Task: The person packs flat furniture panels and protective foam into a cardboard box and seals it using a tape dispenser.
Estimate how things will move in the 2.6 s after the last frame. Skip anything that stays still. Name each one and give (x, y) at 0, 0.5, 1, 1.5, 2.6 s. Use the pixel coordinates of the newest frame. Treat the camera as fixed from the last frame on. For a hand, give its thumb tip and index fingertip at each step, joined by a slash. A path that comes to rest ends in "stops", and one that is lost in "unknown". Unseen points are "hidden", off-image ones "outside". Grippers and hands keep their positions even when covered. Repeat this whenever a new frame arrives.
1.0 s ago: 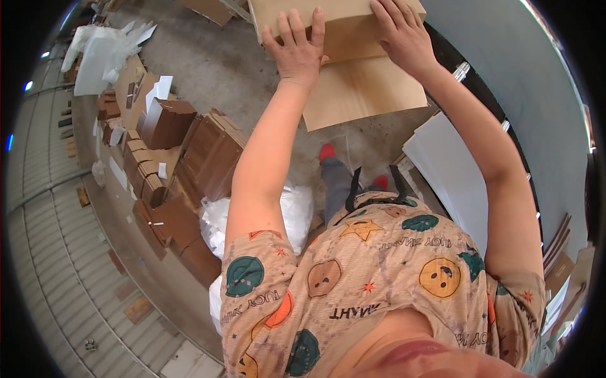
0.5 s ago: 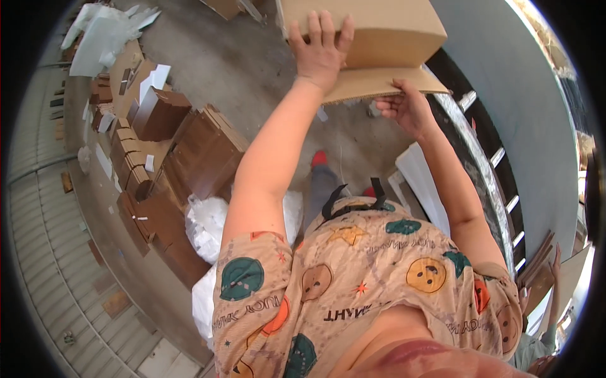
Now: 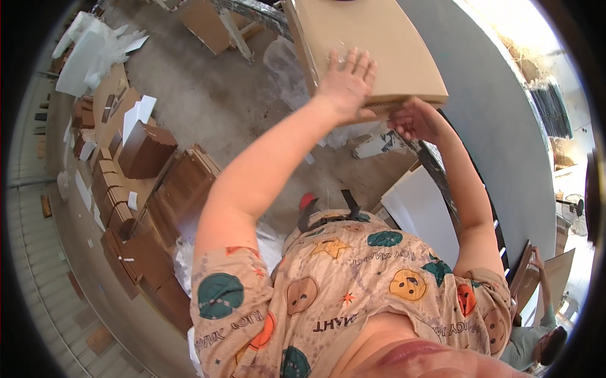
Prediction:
long cardboard box: (365, 47) (339, 22) (341, 29) (325, 31) (331, 8)
blue and orange tape dispenser: hidden outside (412, 38) (375, 63) (433, 105)
left hand: (371, 113)/(370, 63) (370, 108)/(371, 64) (362, 94)/(362, 53) (353, 88)/(346, 56) (364, 73)/(371, 31)
right hand: (402, 105)/(393, 119) outside (415, 26)/(414, 37) (372, 47)/(381, 41) (441, 90)/(430, 91)

